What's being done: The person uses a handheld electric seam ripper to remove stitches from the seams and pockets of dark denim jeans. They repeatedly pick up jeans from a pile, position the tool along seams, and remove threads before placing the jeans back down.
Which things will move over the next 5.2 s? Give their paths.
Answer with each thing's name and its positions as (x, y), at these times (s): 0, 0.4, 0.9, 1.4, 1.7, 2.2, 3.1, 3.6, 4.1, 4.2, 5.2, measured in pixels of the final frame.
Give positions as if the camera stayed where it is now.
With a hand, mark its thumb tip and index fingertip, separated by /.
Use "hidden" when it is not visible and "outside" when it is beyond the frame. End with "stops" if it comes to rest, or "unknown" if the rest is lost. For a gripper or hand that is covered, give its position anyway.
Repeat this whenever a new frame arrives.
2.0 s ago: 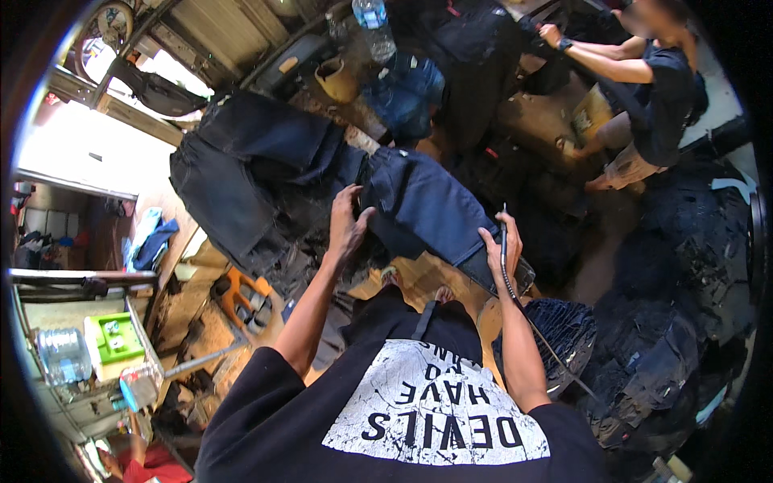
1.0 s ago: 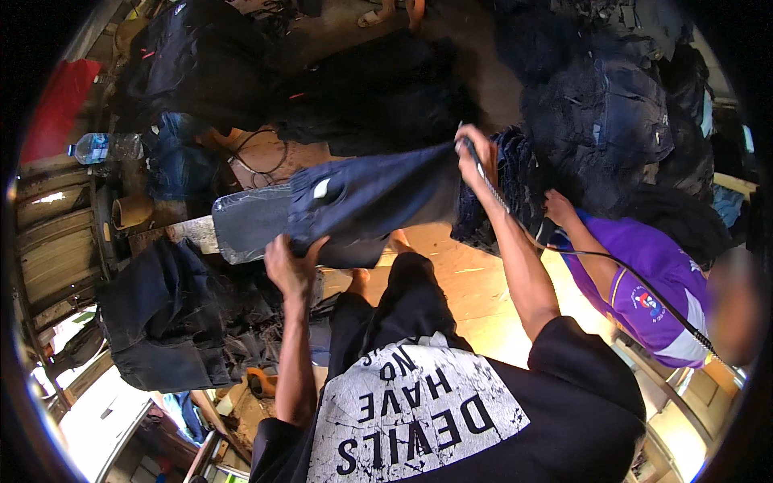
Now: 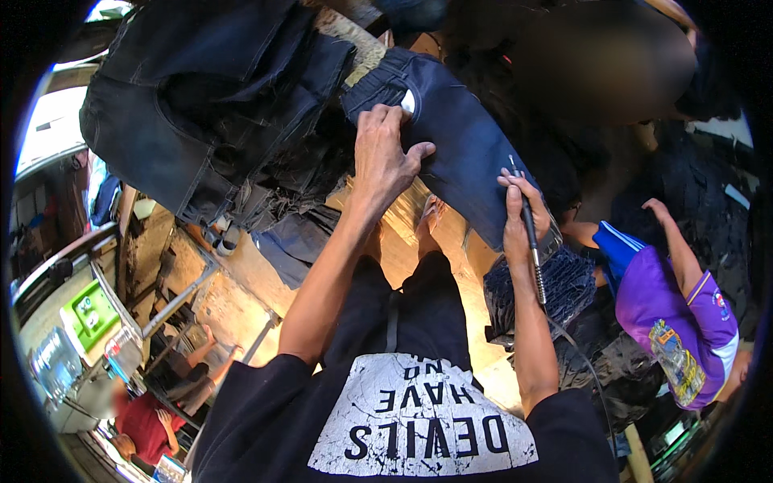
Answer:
black pen-shaped rotary tool with cable: (528, 220) (450, 164) (439, 170) (437, 166) (440, 163) (442, 159) (444, 149) (448, 145) (446, 148) (448, 150) (535, 226)
dark denim shorts with white pocket patch: (453, 139) (444, 132) (436, 121) (432, 123) (433, 121) (431, 117) (426, 114) (424, 107) (426, 112) (428, 114) (428, 127)
left hand: (428, 149)/(404, 118) (417, 147)/(381, 113) (406, 148)/(374, 113) (408, 144)/(374, 117) (411, 145)/(372, 116) (411, 150)/(370, 115) (414, 150)/(370, 119) (415, 147)/(374, 117) (413, 150)/(374, 116) (413, 149)/(373, 116) (481, 195)/(429, 161)
right hand: (507, 183)/(507, 178) (430, 152)/(434, 133) (420, 158)/(418, 140) (422, 158)/(419, 140) (423, 156)/(422, 138) (426, 152)/(425, 133) (431, 144)/(436, 125) (429, 139)/(436, 119) (432, 139)/(436, 121) (431, 141)/(436, 123) (518, 202)/(514, 188)

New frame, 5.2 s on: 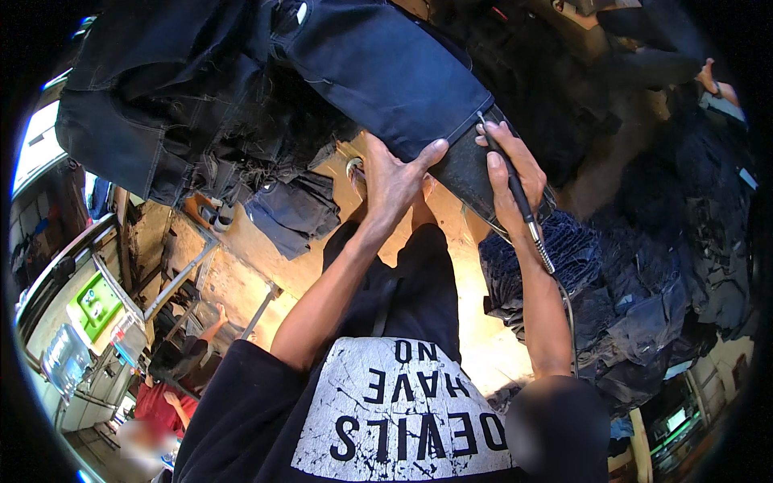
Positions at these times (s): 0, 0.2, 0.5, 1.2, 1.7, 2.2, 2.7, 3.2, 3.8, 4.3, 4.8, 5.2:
black pen-shaped rotary tool with cable: (513, 181) (490, 193) (473, 205) (470, 200) (475, 197) (496, 186) (472, 199) (478, 195) (485, 192) (490, 189) (494, 185) (497, 183)
dark denim shorts with white pocket patch: (380, 75) (395, 91) (414, 107) (416, 116) (418, 116) (418, 112) (423, 117) (423, 117) (423, 117) (425, 117) (429, 118) (434, 117)
left hand: (447, 145)/(389, 112) (432, 162)/(398, 140) (426, 165)/(403, 142) (425, 168)/(401, 144) (424, 169)/(402, 142) (418, 169)/(406, 162) (416, 162)/(407, 154) (412, 158)/(405, 162) (408, 160)/(401, 167) (405, 160)/(402, 164) (410, 155)/(411, 151) (423, 150)/(412, 147)
right hand: (491, 152)/(485, 135) (471, 175)/(473, 155) (460, 190)/(457, 172) (457, 188)/(456, 169) (462, 186)/(461, 164) (480, 176)/(479, 155) (459, 190)/(455, 172) (464, 185)/(461, 164) (470, 182)/(469, 159) (475, 178)/(476, 157) (479, 174)/(482, 153) (487, 170)/(489, 149)

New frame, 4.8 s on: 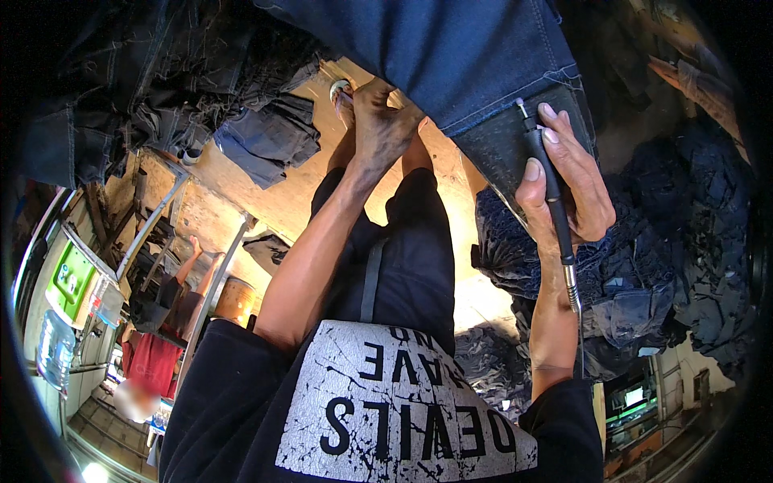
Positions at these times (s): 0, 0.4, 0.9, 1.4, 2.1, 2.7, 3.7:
black pen-shaped rotary tool with cable: (548, 181) (553, 179) (555, 179) (556, 173) (564, 122) (585, 258) (416, 295)
dark denim shorts with white pocket patch: (453, 48) (461, 49) (461, 51) (462, 51) outside (549, 118) (264, 183)
left hand: (418, 94)/(420, 89) (438, 91)/(422, 85) (445, 87)/(421, 94) (447, 85)/(428, 79) unknown
right hand: (529, 156)/(543, 129) (541, 152)/(554, 126) (547, 153)/(558, 128) (549, 152)/(562, 122) (547, 68)/(579, 56) (603, 236)/(608, 229) (396, 264)/(404, 258)

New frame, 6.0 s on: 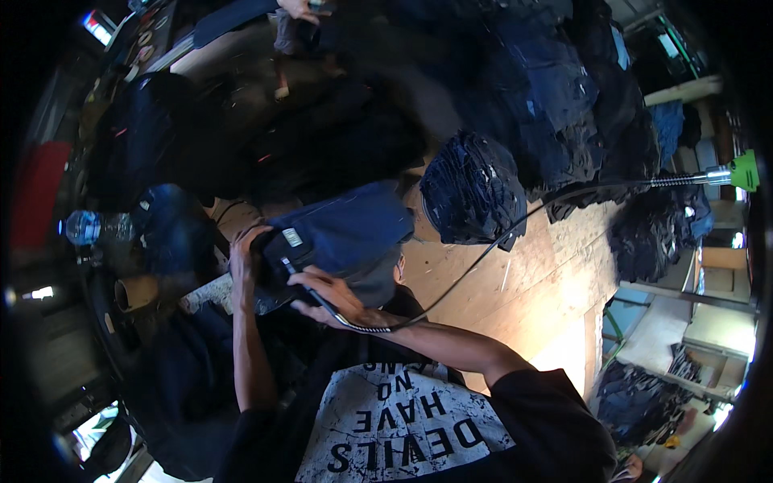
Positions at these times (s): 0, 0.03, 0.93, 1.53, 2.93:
black pen-shaped rotary tool with cable: (314, 293) (307, 297) (336, 227) (321, 258) (321, 254)
dark denim shorts with Dior label: (341, 242) (342, 236) (296, 250) (292, 256) (299, 253)
left hand: (266, 241)/(279, 221) (252, 250)/(262, 228) (308, 262)/(277, 255) (305, 268)/(267, 263) (300, 268)/(263, 266)
right hand: (317, 296)/(311, 273) (302, 305)/(295, 280) (320, 232)/(311, 224) (314, 263)/(300, 258) (316, 261)/(300, 253)

